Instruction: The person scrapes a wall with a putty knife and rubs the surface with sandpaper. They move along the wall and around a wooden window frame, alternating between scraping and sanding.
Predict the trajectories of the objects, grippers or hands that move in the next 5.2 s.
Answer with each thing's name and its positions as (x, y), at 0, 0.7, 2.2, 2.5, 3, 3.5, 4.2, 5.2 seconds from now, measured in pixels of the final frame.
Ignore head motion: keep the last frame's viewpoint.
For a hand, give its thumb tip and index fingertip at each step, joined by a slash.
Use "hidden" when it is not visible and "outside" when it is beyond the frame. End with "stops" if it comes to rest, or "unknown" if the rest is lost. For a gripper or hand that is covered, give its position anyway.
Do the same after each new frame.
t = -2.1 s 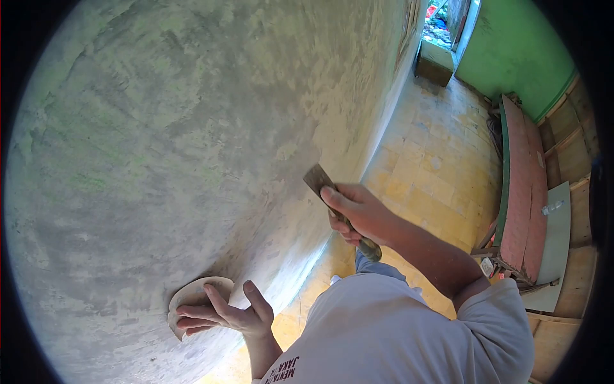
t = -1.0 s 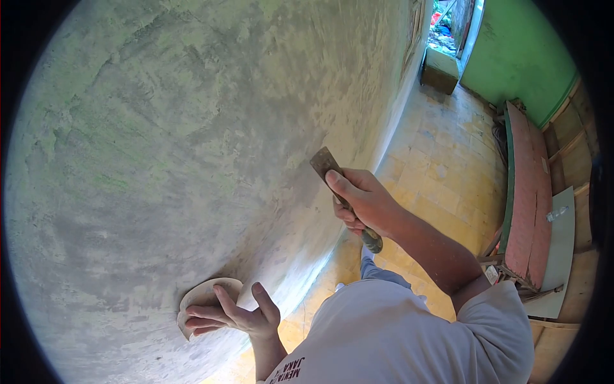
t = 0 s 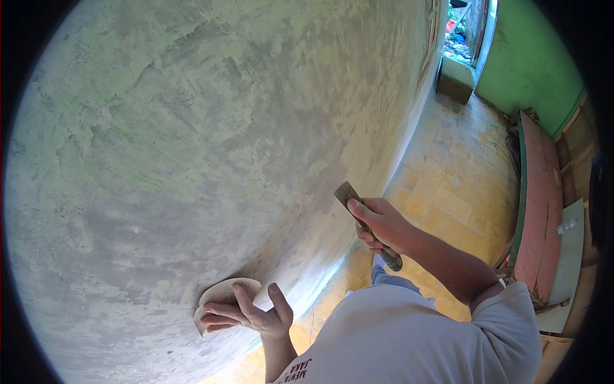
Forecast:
putty knife with green handle: (366, 224) (370, 219) (358, 217) (347, 219) (344, 191) (349, 219) (369, 224) (360, 229)
right hand: (349, 196)/(358, 218) (353, 191)/(363, 215) (338, 198)/(349, 222) (328, 200)/(343, 226) (328, 170)/(340, 203) (328, 197)/(343, 222) (343, 202)/(361, 223) (333, 205)/(351, 227)

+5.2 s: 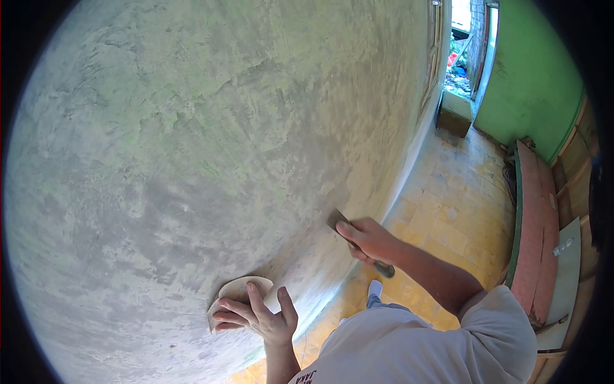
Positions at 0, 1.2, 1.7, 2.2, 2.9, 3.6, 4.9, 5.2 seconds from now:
putty knife with green handle: (361, 244) (364, 300) (399, 259) (408, 203) (402, 180) (386, 176) (403, 183) (388, 178)
left hand: (278, 289)/(246, 282) (284, 293)/(251, 281) (280, 289)/(248, 280) (266, 281)/(243, 281) (267, 280)/(241, 282) unknown
right hand: (338, 222)/(352, 242) (363, 321)/(364, 309) (408, 261)/(410, 250) (427, 210)/(420, 193) (447, 192)/(427, 179) (440, 181)/(421, 172) (447, 193)/(423, 186) (440, 181)/(416, 180)

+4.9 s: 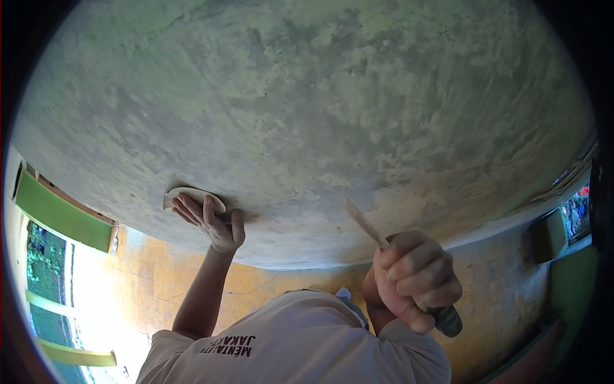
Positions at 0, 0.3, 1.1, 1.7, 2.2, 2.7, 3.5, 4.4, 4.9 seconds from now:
putty knife with green handle: (396, 257) (391, 235) (402, 247) (395, 227) (398, 221) (373, 224) (368, 375) outside (488, 342)
piece of sandpaper: (194, 202) (194, 201) (195, 202) (194, 202) (194, 201) (198, 202) (204, 202) (377, 292) (468, 278)
right hand: (416, 324)/(414, 285) (430, 304)/(420, 270) (437, 304)/(426, 280) (427, 278)/(419, 257) (434, 273)/(423, 251) (411, 281)/(399, 254) (369, 367)/(368, 372) (398, 382)/outside (477, 357)/(481, 354)

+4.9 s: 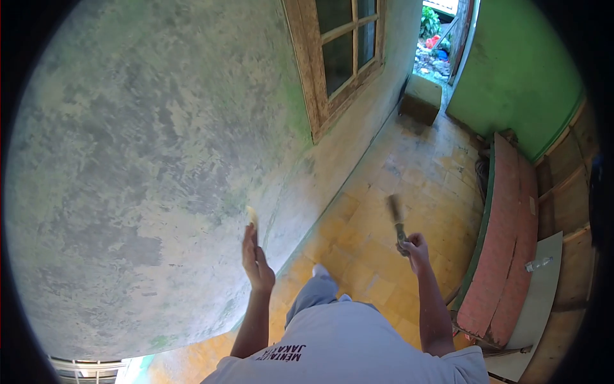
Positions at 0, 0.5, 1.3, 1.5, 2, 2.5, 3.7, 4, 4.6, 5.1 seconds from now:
putty knife with green handle: (399, 227) (368, 215) (324, 183) (317, 171) (324, 175) (339, 169) (444, 149) (440, 138) (422, 81) (428, 15)
piece of sandpaper: (252, 220) (187, 136) (205, 114) (208, 113) (208, 112) (207, 112) (387, 43) (402, 55) (391, 44) (395, 22)
left hand: (255, 247)/(249, 229) (204, 156)/(198, 133) (221, 128)/(208, 110) (223, 127)/(208, 110) (223, 126)/(207, 109) (222, 123)/(209, 107) (386, 45)/(380, 41) (396, 52)/(395, 51) (390, 44)/(387, 43) (395, 24)/(391, 20)
right hand: (403, 246)/(406, 240) (366, 211)/(363, 217) (317, 174)/(323, 187) (312, 165)/(316, 178) (317, 167)/(323, 180) (335, 158)/(337, 173) (444, 141)/(442, 146) (436, 136)/(435, 140) (426, 86)/(425, 85) (428, 12)/(427, 11)

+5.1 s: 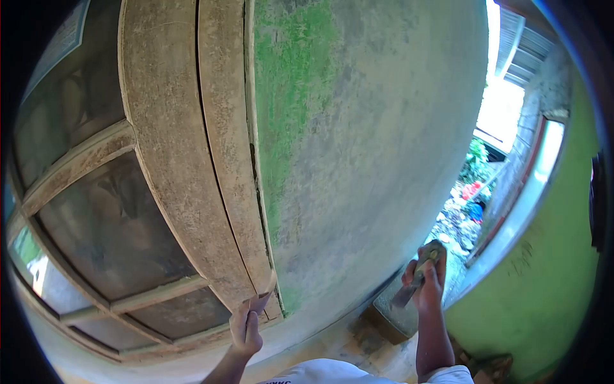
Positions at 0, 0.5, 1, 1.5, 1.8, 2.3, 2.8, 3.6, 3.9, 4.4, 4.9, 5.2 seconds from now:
putty knife with green handle: (417, 276) (430, 180) (403, 131) (423, 159) (420, 195) (409, 252) (404, 258) (273, 351) outside (77, 363) (79, 362) (80, 373)
piece of sandpaper: (258, 301) (273, 199) (265, 204) (267, 202) (313, 25) (340, 197) outside outside outside outside (58, 345) hidden
left hand: (248, 312)/(248, 294) (289, 226)/(304, 203) (278, 228)/(297, 203) (293, 220)/(295, 188) (355, 85)/(353, 34) (340, 226)/(357, 193) (357, 8)/outside outside outside outside (66, 347)/(55, 338) unknown
right hand: (425, 263)/(429, 250) (452, 170)/(444, 171) (427, 107)/(420, 122) (456, 148)/(448, 155) (444, 184)/(439, 188) (413, 238)/(414, 244) (399, 247)/(405, 259) (266, 331)/(274, 343) outside (68, 353)/(75, 356) (74, 354)/(78, 357) (76, 365)/(78, 366)

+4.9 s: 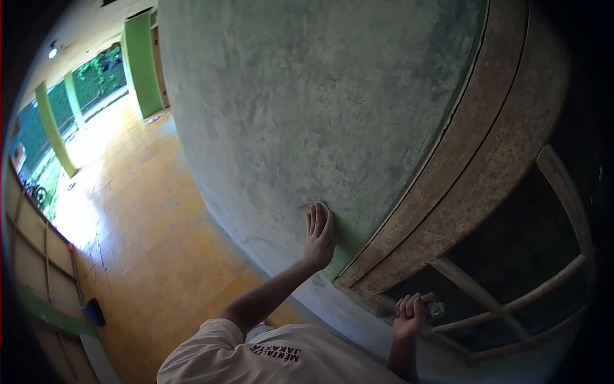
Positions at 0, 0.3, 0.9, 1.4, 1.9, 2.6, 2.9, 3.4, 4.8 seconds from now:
putty knife with green handle: (411, 310) (381, 313) (337, 293) (339, 302) (330, 293) (330, 280) (312, 253) (223, 235) (170, 132)
piece of sandpaper: (316, 217) (356, 128) (345, 212) (264, 153) (249, 146) (229, 138) (256, 148) (190, 222) (158, 142)
left hand: (334, 234)/(328, 210) (377, 171)/(379, 124) (349, 234)/(360, 211) (287, 176)/(275, 146) (347, 48)/(322, 6) (249, 143)/(229, 130) (272, 160)/(260, 138) (190, 227)/(193, 221) (157, 140)/(160, 142)
right hand: (417, 298)/(418, 304) (389, 302)/(392, 307) (345, 283)/(348, 293) (350, 292)/(350, 301) (338, 281)/(341, 290) (341, 269)/(344, 274) (315, 242)/(326, 239) (216, 232)/(223, 226) (167, 138)/(169, 137)

